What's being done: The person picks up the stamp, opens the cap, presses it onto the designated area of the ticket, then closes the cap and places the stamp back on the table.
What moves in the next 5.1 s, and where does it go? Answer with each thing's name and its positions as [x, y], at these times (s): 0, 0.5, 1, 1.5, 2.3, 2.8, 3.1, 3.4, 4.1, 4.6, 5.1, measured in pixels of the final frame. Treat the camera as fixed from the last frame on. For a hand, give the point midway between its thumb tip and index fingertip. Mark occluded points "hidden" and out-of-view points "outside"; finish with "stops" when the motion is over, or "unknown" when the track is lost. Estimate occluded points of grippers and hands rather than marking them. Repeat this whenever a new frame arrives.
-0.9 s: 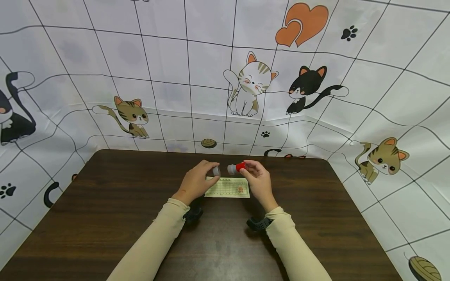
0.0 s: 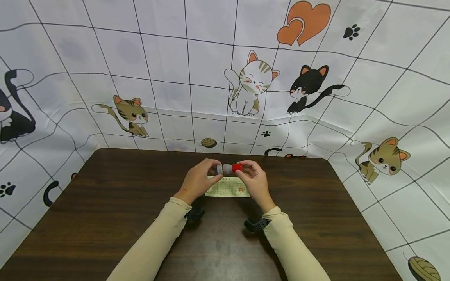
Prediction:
red-handled stamp with gray base: [233, 168] [232, 169] [231, 169] [231, 170] [234, 170] [239, 172] [242, 173] [248, 173] [260, 174] [264, 174] [267, 173]
translucent gray stamp cap: [219, 169] [221, 170] [222, 169] [222, 170] [225, 171] [231, 173] [234, 173] [240, 174] [253, 176] [258, 177] [264, 177]
left hand: [219, 170] [221, 170] [222, 170] [222, 171] [221, 172] [214, 175] [210, 180] [209, 183] [211, 185] stops
right hand: [235, 167] [234, 168] [233, 168] [233, 169] [236, 169] [242, 170] [245, 171] [251, 171] [262, 172] [265, 170] [266, 169]

